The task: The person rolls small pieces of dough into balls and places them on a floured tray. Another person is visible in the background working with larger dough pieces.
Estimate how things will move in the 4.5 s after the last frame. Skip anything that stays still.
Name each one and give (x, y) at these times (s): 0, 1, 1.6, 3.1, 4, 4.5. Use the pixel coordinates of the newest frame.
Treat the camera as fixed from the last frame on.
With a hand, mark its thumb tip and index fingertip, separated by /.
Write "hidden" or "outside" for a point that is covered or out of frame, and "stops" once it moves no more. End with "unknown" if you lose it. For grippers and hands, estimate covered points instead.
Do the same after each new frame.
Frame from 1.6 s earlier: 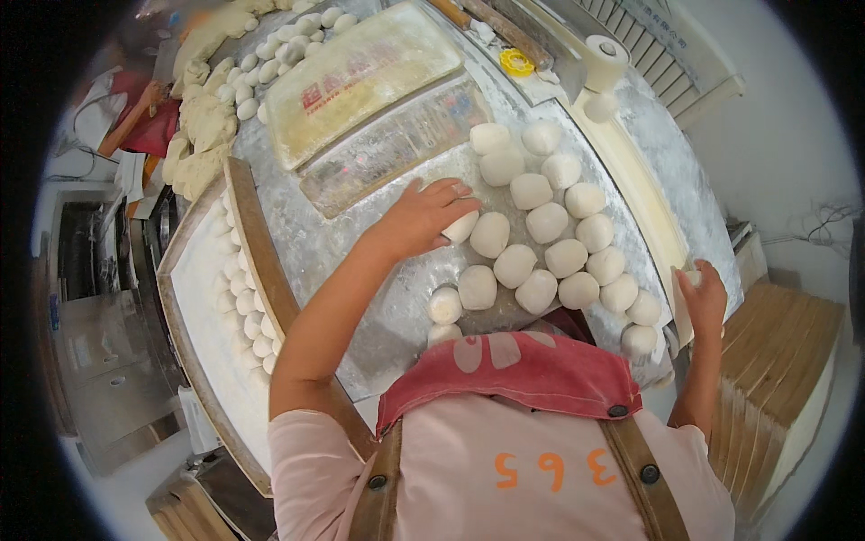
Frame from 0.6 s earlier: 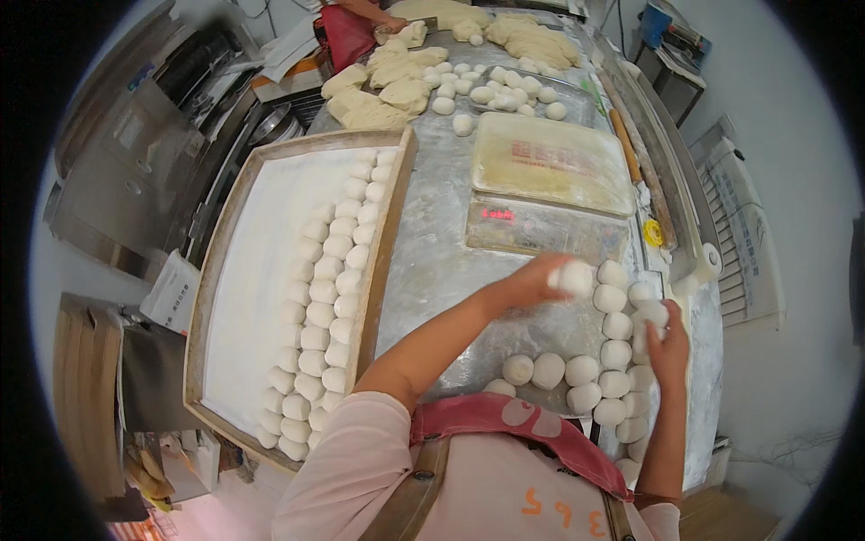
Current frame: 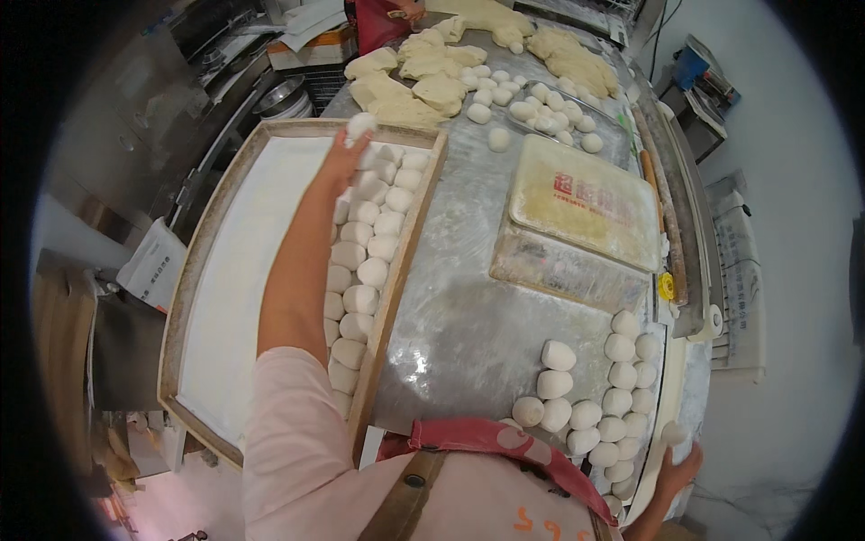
bunch of white dough balls: (361, 133) (317, 201) hidden hidden hidden hidden
row of three dough balls: hidden hidden (547, 377) (519, 378) (485, 308) (595, 196)
white dough ball: (674, 436) (671, 408) (588, 329) stops
white dough ball: hidden hidden hidden (656, 441) (502, 350) (481, 366)
left hand: (371, 130)/(350, 129) (322, 198)/(304, 178) (526, 361)/(567, 361) (523, 379)/(542, 354) (497, 308)/(494, 283) (587, 205)/(601, 174)
right hand: (671, 454)/(698, 443) (662, 415)/(691, 393) (595, 335)/(604, 315) (658, 445)/(677, 434) (551, 382)/(559, 353) (665, 457)/(684, 450)

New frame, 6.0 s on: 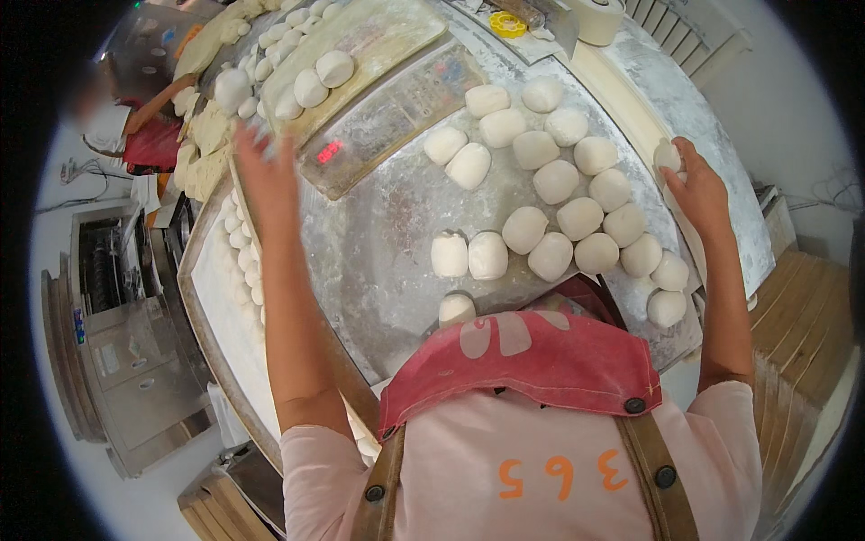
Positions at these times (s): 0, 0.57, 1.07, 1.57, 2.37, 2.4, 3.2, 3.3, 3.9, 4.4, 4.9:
bunch of white dough balls: hidden hidden (450, 258) (449, 258) (382, 242) (381, 243) (371, 253) (374, 251) (376, 248) (295, 323) (295, 444)
white dough ball: (668, 160) (472, 171) (481, 165) (481, 165) hidden hidden hidden hidden hidden hidden hidden
white dough ball: hidden hidden (701, 194) (722, 237) (607, 114) (588, 116) (556, 144) (564, 145) hidden hidden hidden
white dough ball: hidden hidden hidden hidden hidden hidden (650, 160) (688, 186) (710, 195) (620, 89) hidden
left hand: (294, 129)/(259, 121) (427, 214)/(411, 187) (326, 196)/(319, 179) (471, 287)/(468, 224) (393, 267)/(381, 228) (390, 267)/(377, 226) (383, 269)/(377, 233) (388, 268)/(383, 230) (407, 262)/(397, 225) (290, 311)/(297, 281) (301, 436)/(290, 439)
right hand: (668, 170)/(676, 139) (494, 178)/(485, 152) (722, 239)/(743, 214) (712, 231)/(727, 224) (618, 124)/(621, 90) (610, 122)/(613, 88) (561, 178)/(548, 148) (679, 178)/(685, 152) (705, 194)/(715, 174) (630, 100)/(624, 65) (400, 213)/(382, 190)

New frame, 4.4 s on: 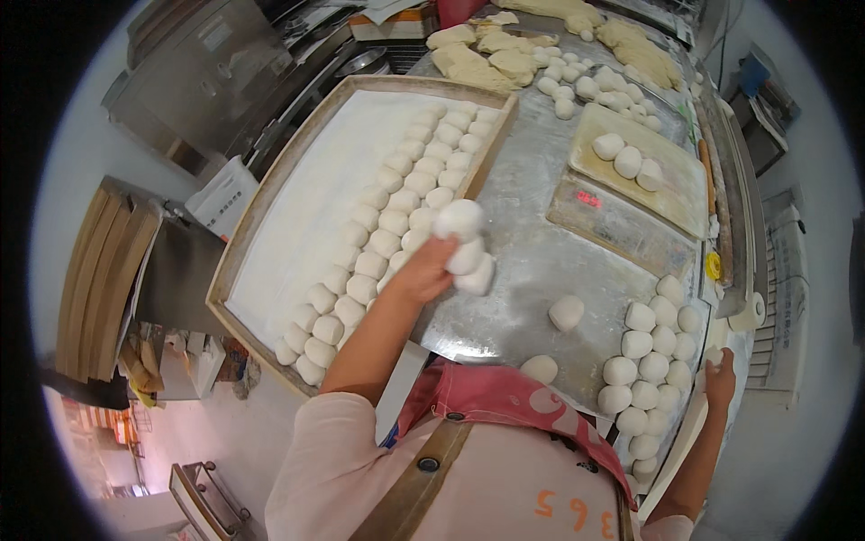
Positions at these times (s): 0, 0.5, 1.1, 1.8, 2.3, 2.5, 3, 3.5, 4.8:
bunch of white dough balls: (464, 246) (267, 288) (280, 304) (282, 308) (285, 312) (285, 312) (285, 312) hidden hidden
bunch of white dough balls: hidden (556, 283) (548, 296) (516, 291) (525, 303) (525, 304) (528, 248) (293, 221) hidden
white dough ball: hidden hidden hidden (725, 342) (725, 342) (702, 432) (717, 375) (671, 308) hidden
left hand: (457, 231)/(473, 221) (279, 288)/(264, 277) (282, 311)/(262, 290) (526, 292)/(573, 281) (536, 329)/(577, 296) (539, 328)/(575, 299) (539, 260)/(537, 230) (306, 222)/(297, 212) (508, 363)/(545, 358)
right hand: (708, 367)/(726, 348) (565, 276)/(572, 252) (712, 448)/(729, 446) (627, 536)/(632, 537) (685, 451)/(707, 447) (688, 438)/(703, 440) (710, 390)/(731, 373) (677, 318)/(693, 296) (676, 477)/(687, 481)

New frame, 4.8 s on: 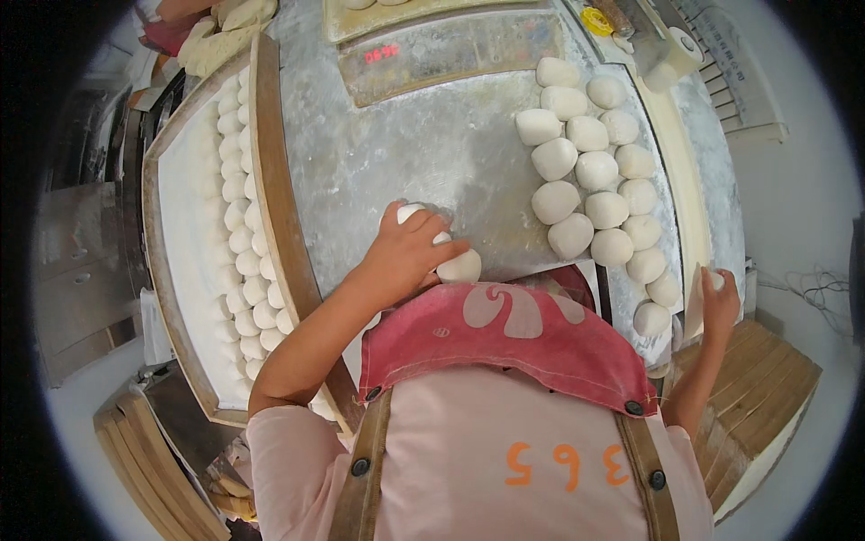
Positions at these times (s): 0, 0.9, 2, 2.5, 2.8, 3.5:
row of three dough balls: outside outside outside (171, 200) (213, 252) hidden
white dough ball: (459, 265) (424, 93) hidden hidden hidden hidden
white dough ball: (715, 280) (635, 105) hidden hidden hidden hidden
white dough ball: hidden hidden (709, 245) (705, 193) (686, 144) (477, 122)
left hand: (432, 273)/(464, 243) (418, 122)/(437, 72) outside (173, 202)/(162, 212) (224, 250)/(208, 256) (251, 188)/(223, 163)
right hand: (707, 272)/(722, 269) (637, 112)/(644, 87) (708, 261)/(731, 253) (696, 199)/(713, 184) (684, 156)/(695, 125) (516, 104)/(512, 69)

